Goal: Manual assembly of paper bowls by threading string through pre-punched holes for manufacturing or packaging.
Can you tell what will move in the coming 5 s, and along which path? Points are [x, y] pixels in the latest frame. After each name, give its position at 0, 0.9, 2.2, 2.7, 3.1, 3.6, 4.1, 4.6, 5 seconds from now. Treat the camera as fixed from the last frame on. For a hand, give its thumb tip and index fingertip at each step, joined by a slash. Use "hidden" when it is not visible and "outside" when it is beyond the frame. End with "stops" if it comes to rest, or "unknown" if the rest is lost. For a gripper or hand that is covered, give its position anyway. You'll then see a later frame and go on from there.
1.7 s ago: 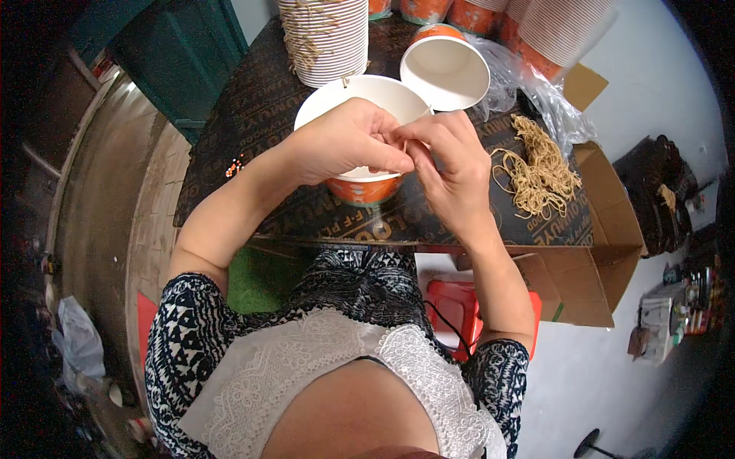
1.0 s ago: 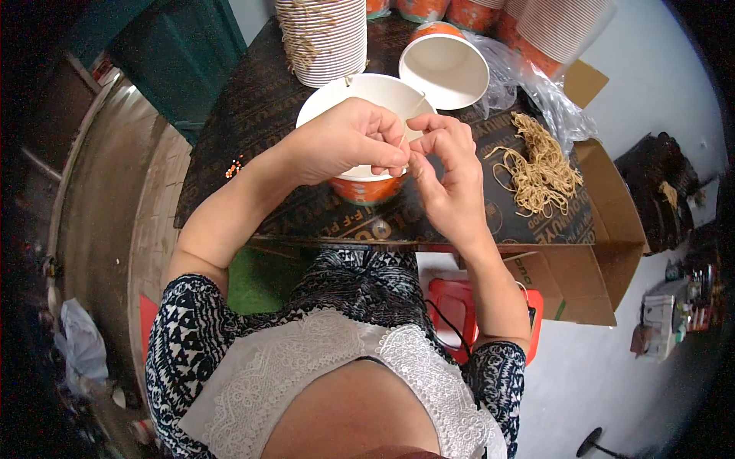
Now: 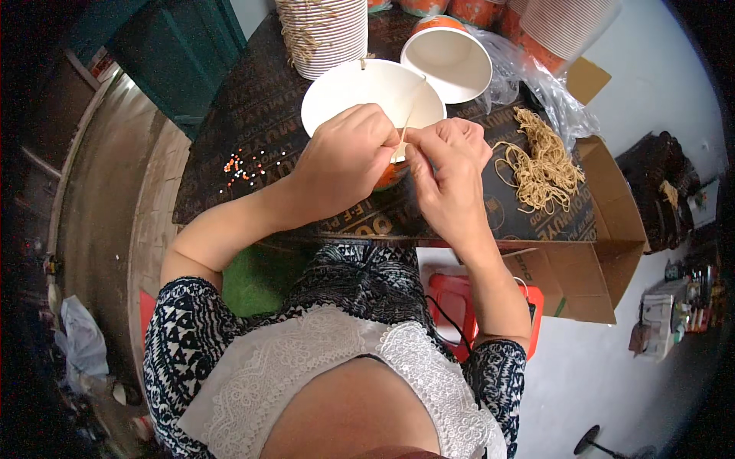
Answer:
orange paper bowl: [373, 119] [372, 126] [376, 134] [375, 135] [376, 138] [378, 132] [308, 122] outside outside
piece of tan string: [408, 119] [398, 116] [395, 122] [394, 124] [404, 128] [437, 150] [266, 189] hidden hidden
left hand: [387, 147]/[383, 144] [381, 144]/[376, 145] [389, 164]/[389, 163] [397, 187]/[388, 177] [393, 182]/[383, 182] [318, 119]/[307, 123] [249, 81]/[240, 89] unknown
right hand: [411, 152]/[406, 141] [411, 172]/[417, 164] [405, 181]/[406, 178] [405, 177]/[408, 178] [418, 178]/[422, 178] [416, 189]/[419, 181] [493, 192]/[488, 186] [499, 196]/[493, 197] [495, 198]/[491, 199]

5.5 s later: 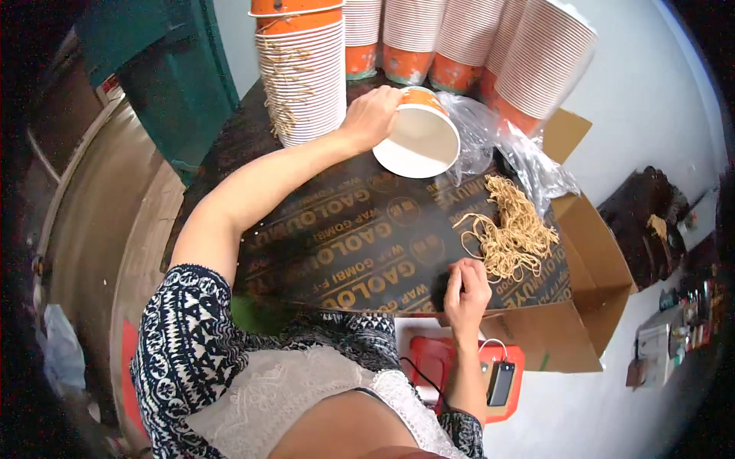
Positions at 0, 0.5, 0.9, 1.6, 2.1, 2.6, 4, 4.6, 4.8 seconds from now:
orange paper bowl: [416, 138] [394, 151] [399, 112] [402, 100] [392, 111] [429, 106] [349, 182] stops
orange paper bowl: hidden hidden [415, 161] [409, 160] [413, 164] [431, 149] stops
piece of tan string: hidden hidden hidden hidden hidden [478, 247] [401, 292] [271, 285] [305, 285]
left hand: [396, 112]/[394, 102] [358, 128]/[372, 111] [355, 84]/[352, 80] [340, 90]/[353, 76] [340, 105]/[350, 101] [357, 73]/[369, 72] [368, 299]/[368, 298] [216, 293]/[212, 296] [346, 297]/[347, 292]
right hand: [456, 269]/[456, 269] [455, 270]/[454, 271] [456, 266]/[456, 266] [477, 262]/[476, 260] [462, 239]/[463, 236] [493, 249]/[493, 244] [413, 293]/[418, 288] [472, 240]/[471, 238] [408, 272]/[391, 247]

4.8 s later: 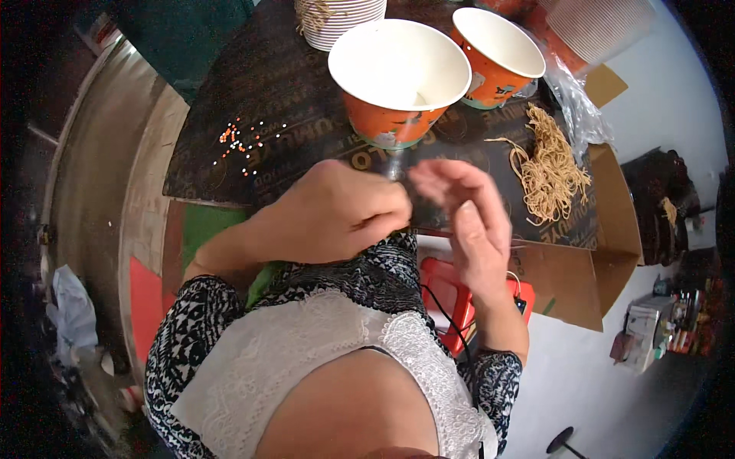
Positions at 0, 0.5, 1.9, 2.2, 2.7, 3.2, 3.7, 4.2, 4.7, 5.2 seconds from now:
orange paper bowl: [397, 81] [397, 81] [409, 83] [408, 84] [402, 83] [404, 95] [416, 107] [418, 109] [409, 105] [427, 97]
piece of tan string: [337, 207] [429, 206] [442, 137] [438, 130] [435, 129] [435, 145] [466, 133] [463, 138] [464, 131] [458, 130]
left hand: [390, 222]/[391, 216] [399, 195]/[396, 196] [394, 52]/[385, 66] [414, 81]/[424, 76] [431, 114]/[418, 115] [444, 107]/[438, 116] [454, 146]/[449, 139] [459, 141]/[450, 139] [451, 141]/[449, 133] [445, 121]/[446, 115]
right hand: [469, 197]/[445, 165] [456, 211]/[447, 220] [438, 137]/[444, 144] [435, 133]/[441, 137] [433, 128]/[439, 133] [438, 151]/[436, 154] [474, 129]/[467, 135] [463, 146]/[470, 136] [469, 142]/[470, 137] [464, 139]/[467, 129]

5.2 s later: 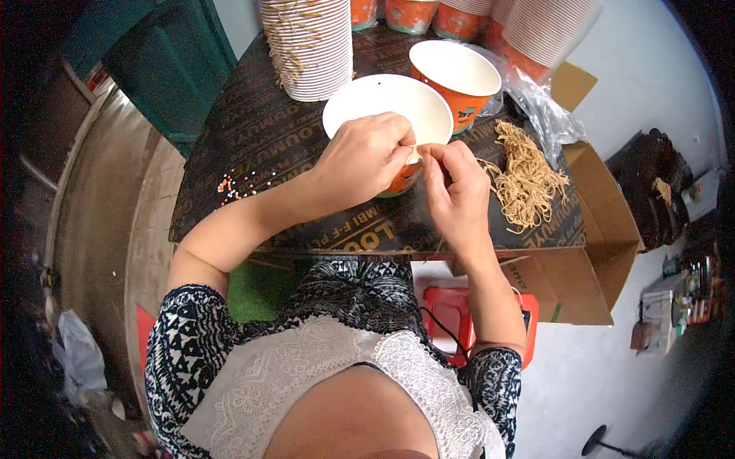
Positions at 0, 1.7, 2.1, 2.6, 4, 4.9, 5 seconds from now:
orange paper bowl: [387, 130] [399, 141] [402, 146] [406, 148] [413, 150] [383, 137] [382, 140]
piece of tan string: [419, 155] [418, 176] [421, 188] [421, 187] [426, 189] [427, 191] [427, 197]
left hand: [405, 148]/[405, 143] [409, 170]/[413, 165] [405, 173]/[409, 169] [411, 186]/[405, 182] [413, 185]/[408, 187] [333, 109]/[355, 107] [320, 114]/[342, 111]
right hand: [427, 162]/[428, 152] [428, 170]/[419, 181] [426, 193]/[423, 194] [430, 183]/[422, 191] [438, 189]/[424, 186] [460, 223]/[460, 216] [467, 224]/[465, 224]

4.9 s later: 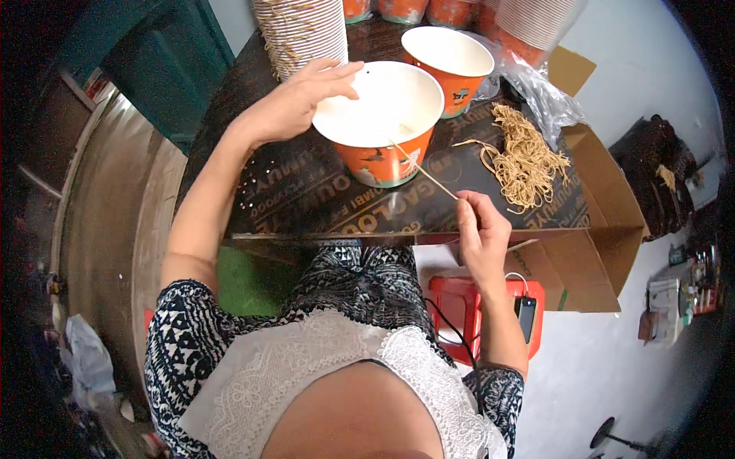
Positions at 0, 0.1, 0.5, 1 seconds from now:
orange paper bowl: [379, 122] [378, 125] [389, 125] [364, 102]
piece of tan string: [426, 173] [427, 179] [450, 171] [447, 129]
left hand: [328, 97]/[350, 93] [316, 102]/[338, 98] [332, 125]/[335, 117] [406, 143]/[422, 116]
right hand: [461, 205]/[461, 197] [468, 206]/[466, 206] [484, 199]/[478, 204] [481, 179]/[467, 190]

